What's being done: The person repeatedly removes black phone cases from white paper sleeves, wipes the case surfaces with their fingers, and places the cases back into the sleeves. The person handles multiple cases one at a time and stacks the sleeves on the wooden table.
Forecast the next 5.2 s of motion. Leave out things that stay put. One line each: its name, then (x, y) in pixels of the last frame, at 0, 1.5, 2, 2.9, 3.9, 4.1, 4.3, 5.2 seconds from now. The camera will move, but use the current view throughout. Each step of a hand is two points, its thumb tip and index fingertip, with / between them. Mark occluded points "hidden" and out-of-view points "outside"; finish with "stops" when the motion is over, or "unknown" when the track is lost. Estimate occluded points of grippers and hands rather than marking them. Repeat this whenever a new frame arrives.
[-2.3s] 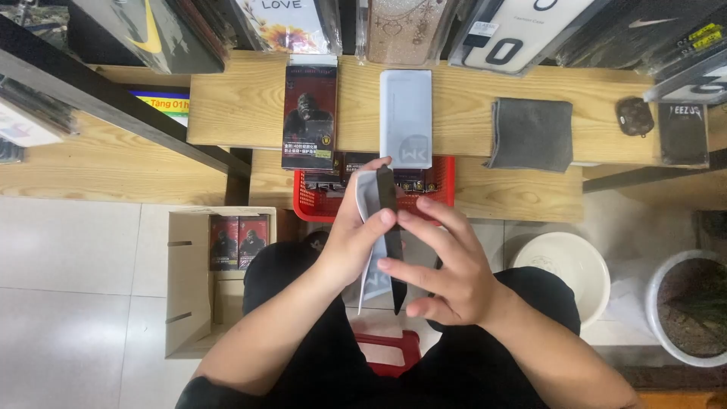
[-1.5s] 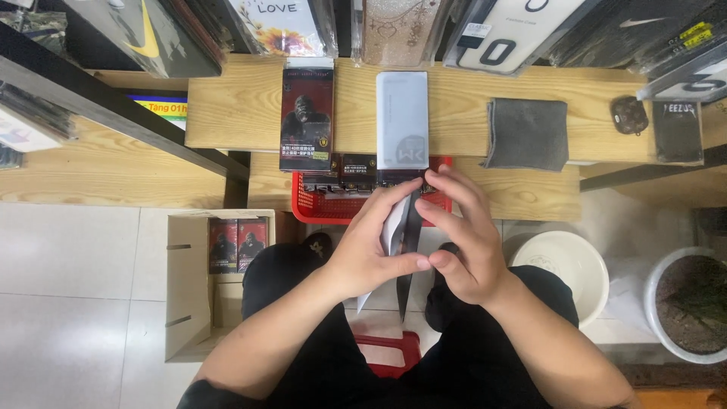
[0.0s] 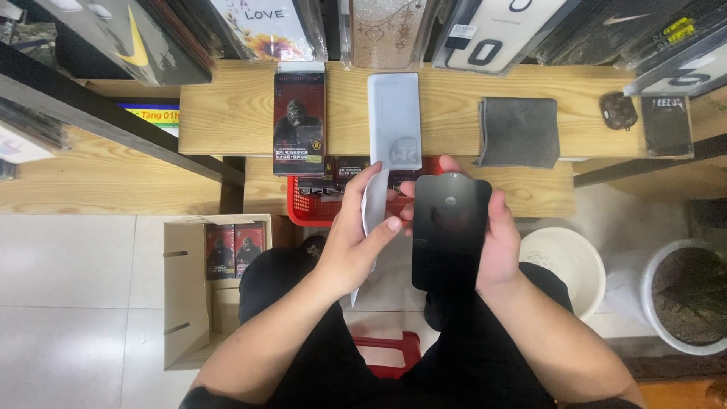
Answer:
black phone screen protector: (450, 233) (448, 232) (451, 235) (466, 228) (462, 233) (459, 237) (461, 238) (503, 200)
white paper sleeve: (369, 225) (370, 226) (372, 229) (394, 217) (391, 222) (391, 224) (392, 224) (392, 252)
left hand: (402, 219)/(380, 165) (395, 214)/(379, 163) (378, 211)/(389, 175) (398, 213)/(394, 224) (390, 220)/(398, 218) (392, 221)/(401, 219) (392, 222)/(402, 218) (398, 215)/(405, 209)
right hand: (499, 190)/(443, 159) (492, 173)/(435, 158) (502, 183)/(436, 165) (521, 220)/(474, 164) (511, 206)/(463, 161) (504, 208)/(457, 163) (507, 207)/(458, 163) (597, 174)/(549, 136)

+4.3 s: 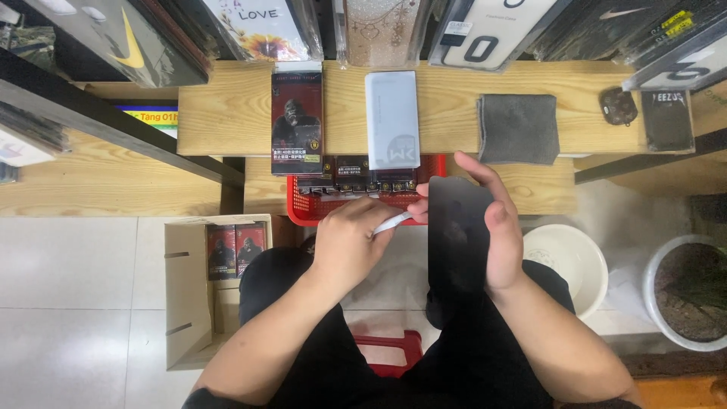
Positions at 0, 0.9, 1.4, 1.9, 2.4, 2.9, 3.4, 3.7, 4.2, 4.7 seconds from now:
black phone screen protector: (458, 235) (501, 197) (479, 197) (470, 196) (454, 198) (433, 213) (418, 199) (413, 201) (427, 192) (406, 196)
white paper sleeve: (390, 223) (390, 250) (391, 239) (384, 228) (385, 232) (390, 238) (384, 255) (384, 262) (394, 265) (387, 252)
left hand: (390, 220)/(400, 216) (395, 213)/(403, 207) (399, 218)/(406, 218) (396, 220)/(402, 216) (396, 221)/(404, 222) (403, 230)/(411, 223) (403, 224)/(405, 221) (399, 222)/(400, 220) (395, 209)/(397, 204) (379, 198)/(380, 194)
right hand: (503, 204)/(455, 160) (594, 169)/(547, 132) (569, 162)/(526, 146) (553, 161)/(520, 154) (526, 158)/(523, 159) (481, 173)/(507, 160) (427, 208)/(445, 157) (411, 222)/(430, 161) (423, 216)/(442, 152) (400, 243)/(403, 184)

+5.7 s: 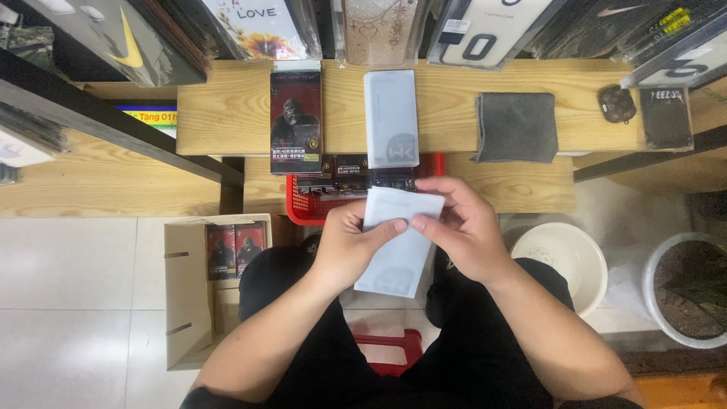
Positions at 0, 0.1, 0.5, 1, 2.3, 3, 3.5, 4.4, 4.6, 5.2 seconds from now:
white paper sleeve: (398, 242) (387, 232) (362, 227) (381, 233) (378, 240) (334, 153) (291, 122) stops
left hand: (416, 216)/(411, 215) (401, 205)/(395, 205) (328, 182)/(339, 188) (372, 196)/(375, 204) (347, 187)/(364, 200) (327, 167)/(311, 140) (301, 149)/(284, 122) (329, 147)/(294, 100) (390, 137)/(365, 111) (394, 163)/(379, 139)
right hand: (414, 221)/(418, 186) (400, 227)/(402, 195) (368, 278)/(381, 297) (376, 256)/(379, 269) (374, 259)/(374, 268) (388, 228)/(388, 248) (375, 264)/(373, 268) (413, 151)/(415, 143) (410, 154)/(423, 133) (399, 150)/(417, 143)

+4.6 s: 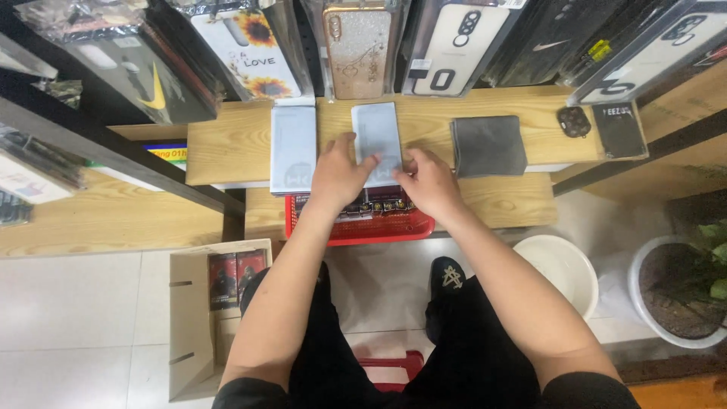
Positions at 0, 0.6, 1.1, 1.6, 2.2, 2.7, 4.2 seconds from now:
white paper sleeve: (377, 143) (377, 142) (378, 143) (381, 141) (365, 182) (367, 205) (408, 249)
left hand: (375, 158)/(353, 138) (380, 180)/(366, 161) (380, 178)/(372, 160) (385, 169)/(376, 158) (329, 135)/(396, 134) (340, 156)/(406, 170) (401, 207)/(455, 234)
right hand: (394, 172)/(405, 154) (385, 170)/(401, 163) (394, 168)/(403, 162) (389, 166)/(392, 171) (374, 224)/(365, 226) (365, 249)/(379, 265) (471, 182)/(402, 159)

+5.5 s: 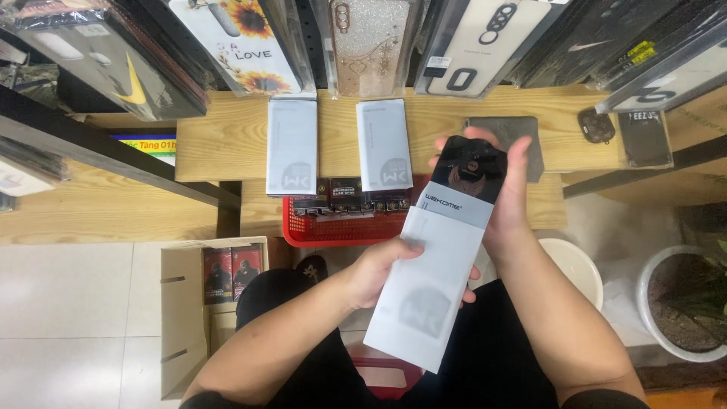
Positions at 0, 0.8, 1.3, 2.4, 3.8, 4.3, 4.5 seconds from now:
white paper sleeve: (426, 286) (433, 294) (420, 285) (383, 238) (372, 223) (384, 237) (374, 220)
black phone screen protector: (466, 177) (489, 177) (455, 209) (393, 238) (376, 224) (391, 241) (377, 223)
left hand: (420, 245)/(477, 255) (434, 261)/(483, 263) (408, 207)/(473, 236) (363, 186)/(420, 193) (338, 175)/(397, 171) (371, 182)/(422, 195) (341, 166)/(400, 175)
right hand: (530, 140)/(468, 133) (566, 116)/(510, 105) (527, 138)/(472, 134) (424, 217)/(408, 159) (390, 272)/(358, 226) (424, 229)/(412, 162) (387, 295)/(361, 235)

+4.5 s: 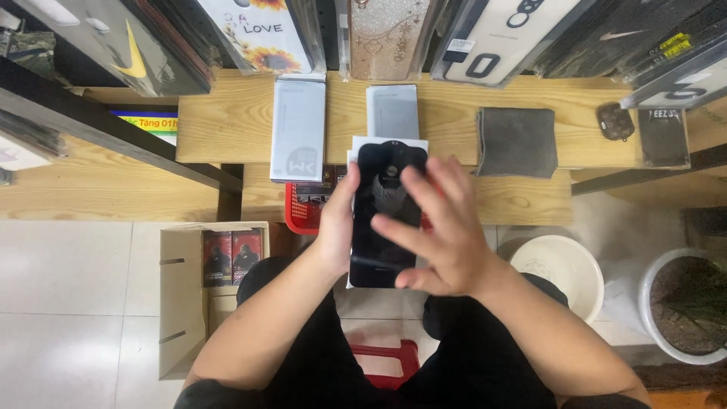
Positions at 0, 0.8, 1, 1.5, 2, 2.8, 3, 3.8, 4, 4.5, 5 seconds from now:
white paper sleeve: (384, 212) (389, 226) (400, 231) (378, 208) (379, 211) (397, 231) (399, 229) (386, 217) (375, 206) (341, 184) (348, 190)
black phone screen protector: (387, 215) (397, 228) (404, 235) (382, 208) (381, 210) (404, 235) (404, 234) (392, 219) (382, 208) (338, 182) (350, 184)
left hand: (352, 154)/(413, 166) (371, 176)/(422, 174) (382, 187)/(427, 189) (345, 158)/(410, 172) (341, 157)/(407, 167) (388, 189)/(422, 167) (381, 187)/(419, 167) (360, 166)/(411, 169) (341, 150)/(396, 153) (285, 144)/(362, 139) (290, 136)/(363, 121)
right hand: (396, 291)/(370, 228) (415, 247)/(385, 191) (433, 236)/(407, 175) (375, 310)/(344, 250) (374, 289)/(345, 239) (417, 240)/(403, 175) (423, 234)/(411, 168) (423, 217)/(425, 143) (419, 230)/(410, 156) (422, 305)/(384, 227) (389, 329)/(353, 266)

